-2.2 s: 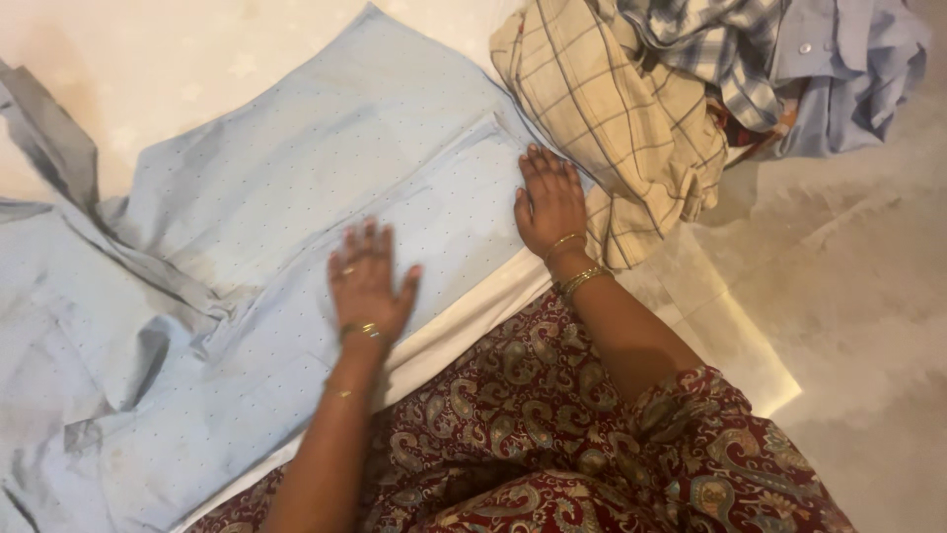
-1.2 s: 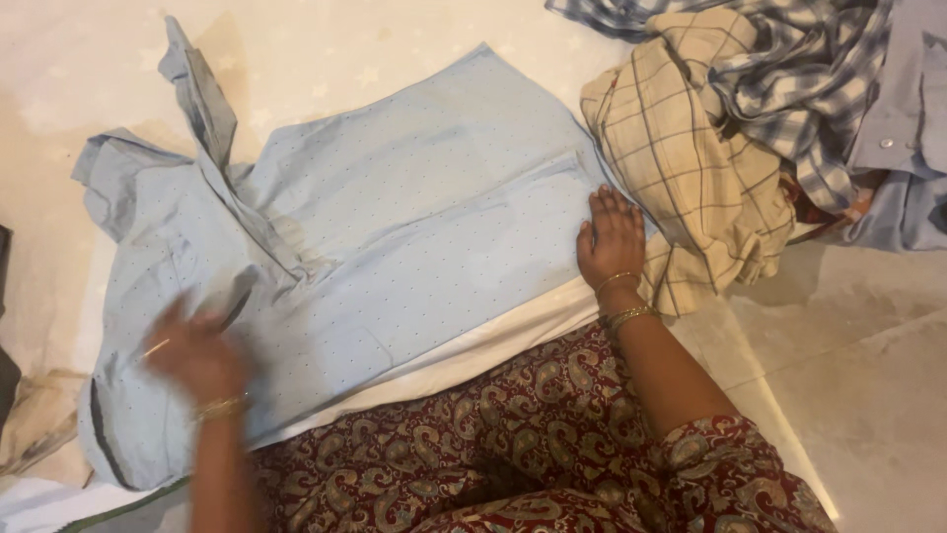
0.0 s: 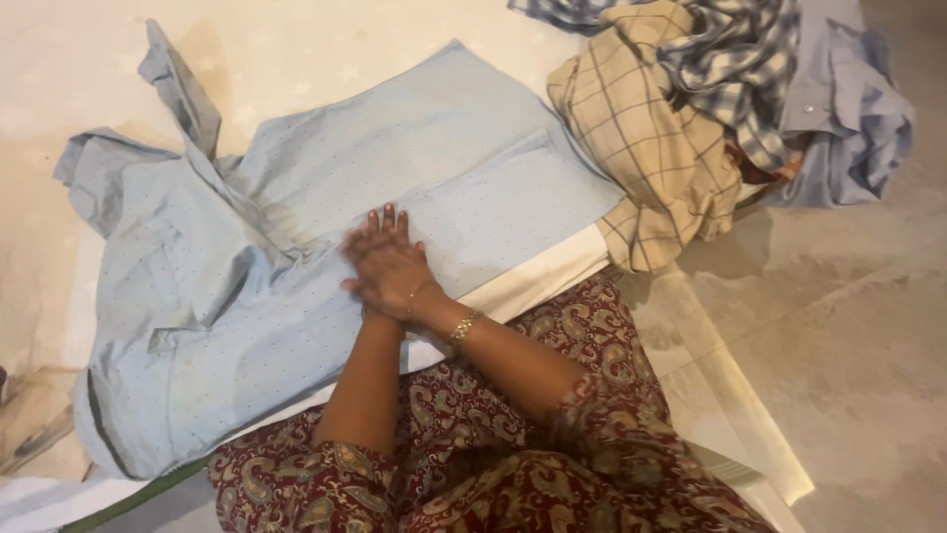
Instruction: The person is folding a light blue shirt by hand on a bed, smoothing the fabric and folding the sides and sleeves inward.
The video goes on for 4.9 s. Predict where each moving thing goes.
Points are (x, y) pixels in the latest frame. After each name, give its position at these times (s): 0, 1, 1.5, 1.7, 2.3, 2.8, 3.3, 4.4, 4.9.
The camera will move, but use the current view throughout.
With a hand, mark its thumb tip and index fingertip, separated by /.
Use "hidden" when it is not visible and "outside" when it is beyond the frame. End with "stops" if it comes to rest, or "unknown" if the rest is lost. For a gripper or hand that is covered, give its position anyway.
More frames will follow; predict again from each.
light blue dotted shirt: (326, 252) (323, 254) (334, 249) (331, 250) (343, 254) (345, 253) (345, 253) (342, 252) (339, 257)
left hand: (423, 253)/(403, 210) (417, 247)/(396, 216) (413, 248)/(399, 217) (411, 247)/(399, 218) (567, 229)/(551, 183) (571, 238)/(551, 183) (568, 241)/(552, 185) (548, 254)/(539, 194) (510, 275)/(503, 215)
right hand: (370, 273)/(375, 231) (503, 189)/(536, 160) (470, 224)/(487, 182) (551, 181)/(564, 151) (559, 194)/(557, 167) stops

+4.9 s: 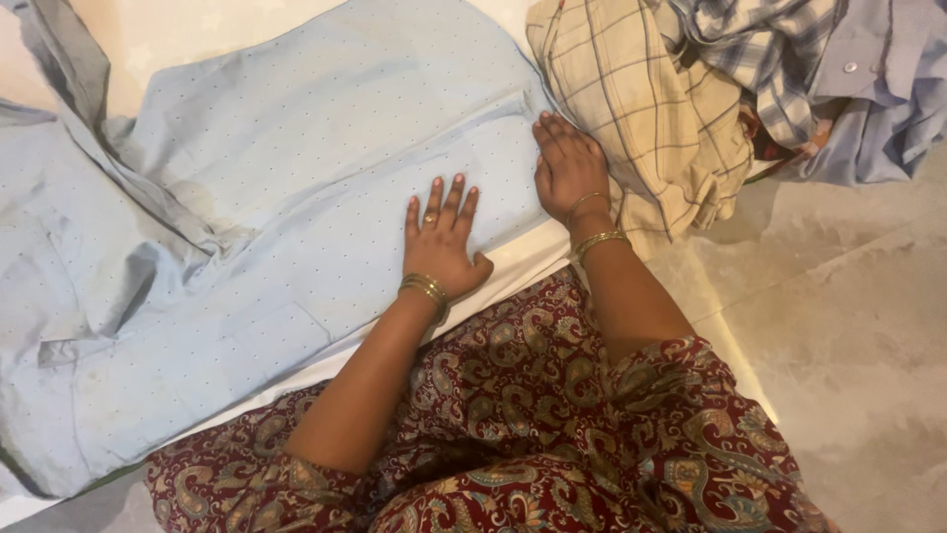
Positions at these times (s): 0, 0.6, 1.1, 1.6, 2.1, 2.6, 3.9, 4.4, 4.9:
light blue dotted shirt: (269, 237) (275, 232) (273, 233) (273, 232) (273, 231) (273, 231) (270, 232) (261, 234) (249, 238)
left hand: (477, 260)/(471, 187) (444, 278)/(431, 208) (405, 291)/(379, 223) (377, 309)/(342, 243) (340, 335)/(292, 269) (370, 315)/(303, 256) (333, 325)/(289, 263) (314, 304)/(281, 256) (275, 293)/(260, 252)
right hand: (544, 160)/(537, 127) (546, 163)/(539, 128) (546, 162)/(538, 128) (545, 162)/(538, 127) (546, 162)/(539, 127) (545, 161)/(538, 128) (544, 163)/(537, 128) (544, 156)/(536, 124) (479, 186)/(497, 146)

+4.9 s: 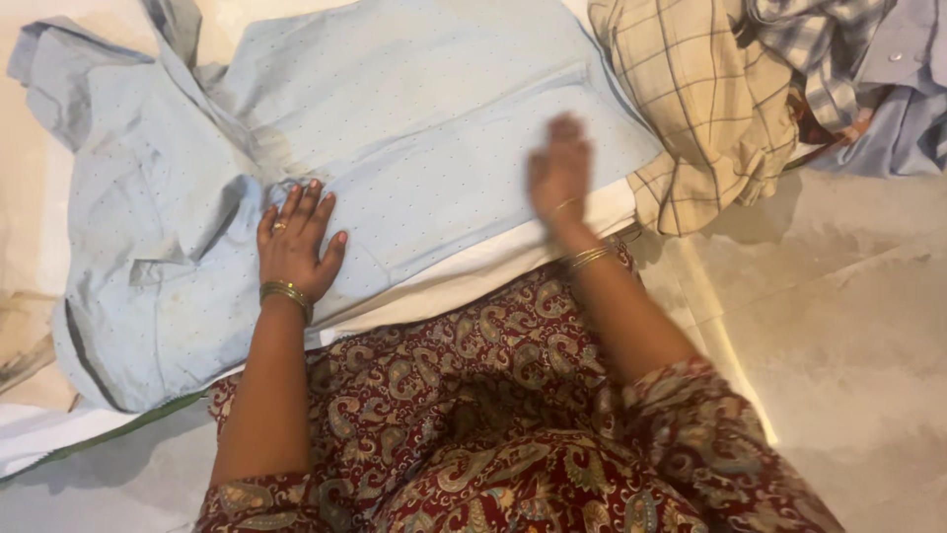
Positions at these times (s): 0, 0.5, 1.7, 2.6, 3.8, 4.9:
left hand: (340, 235)/(330, 196) (333, 234)/(327, 197) (293, 220)/(272, 196) (285, 158)/(255, 165) (280, 234)/(264, 201) (277, 219)/(227, 187)
right hand: (534, 152)/(554, 116) (349, 250)/(355, 193) (583, 145)/(606, 109) (584, 143)/(605, 107) (410, 168)/(417, 120) (419, 190)/(434, 142)

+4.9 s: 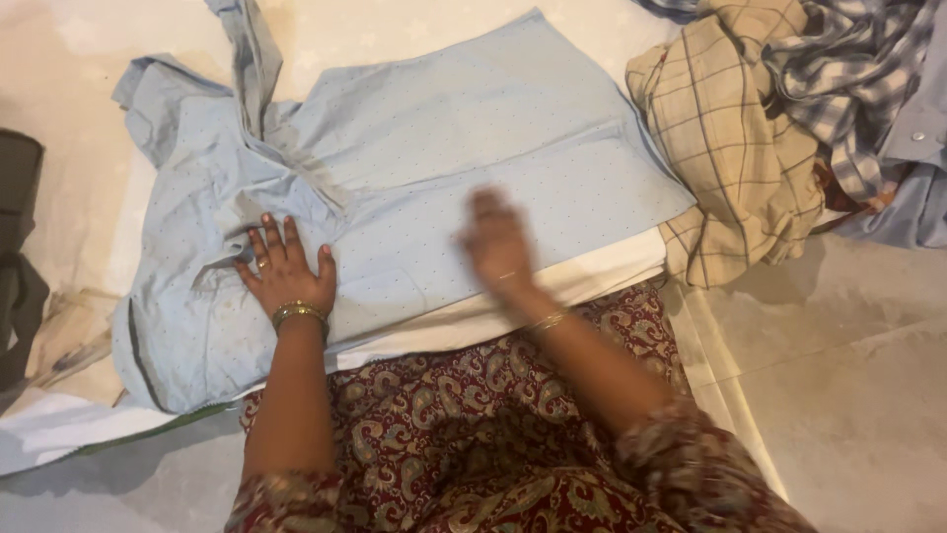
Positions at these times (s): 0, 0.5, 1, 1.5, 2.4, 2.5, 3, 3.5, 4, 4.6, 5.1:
light blue dotted shirt: (370, 204) (369, 209) (365, 221) (365, 221) (360, 220) (361, 223) (369, 208) (373, 209) (375, 207) (375, 198) (378, 194)
left hand: (324, 251)/(285, 218) (324, 250)/(288, 218) (321, 252)/(287, 221) (318, 255)/(286, 226) (586, 237)/(565, 199) (568, 242)/(544, 204) (404, 269)/(365, 235) (224, 301)/(164, 282) (216, 249)/(209, 228) (292, 140)/(285, 139) (284, 259)/(280, 245)
right hand: (458, 237)/(476, 195) (492, 234)/(509, 187) (613, 204)/(641, 174) (612, 206)/(640, 174) (613, 204)/(637, 174) (612, 204)/(636, 173) (612, 202)/(636, 170) (616, 202)/(640, 171) stops

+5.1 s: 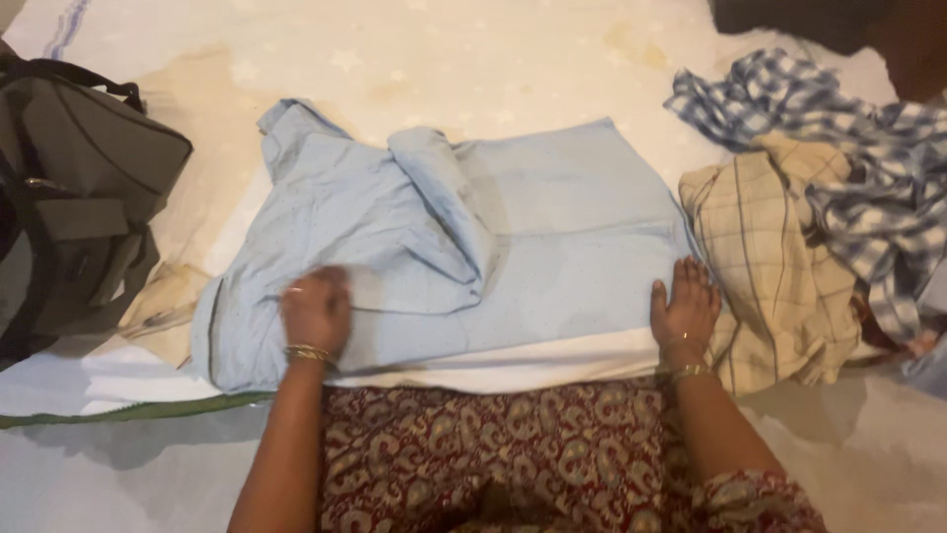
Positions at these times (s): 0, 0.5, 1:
left hand: (345, 292)/(344, 280) (304, 305)/(293, 284) (307, 303)/(296, 278)
right hand: (658, 284)/(681, 262) (516, 221)/(518, 202) (616, 207)/(621, 196)

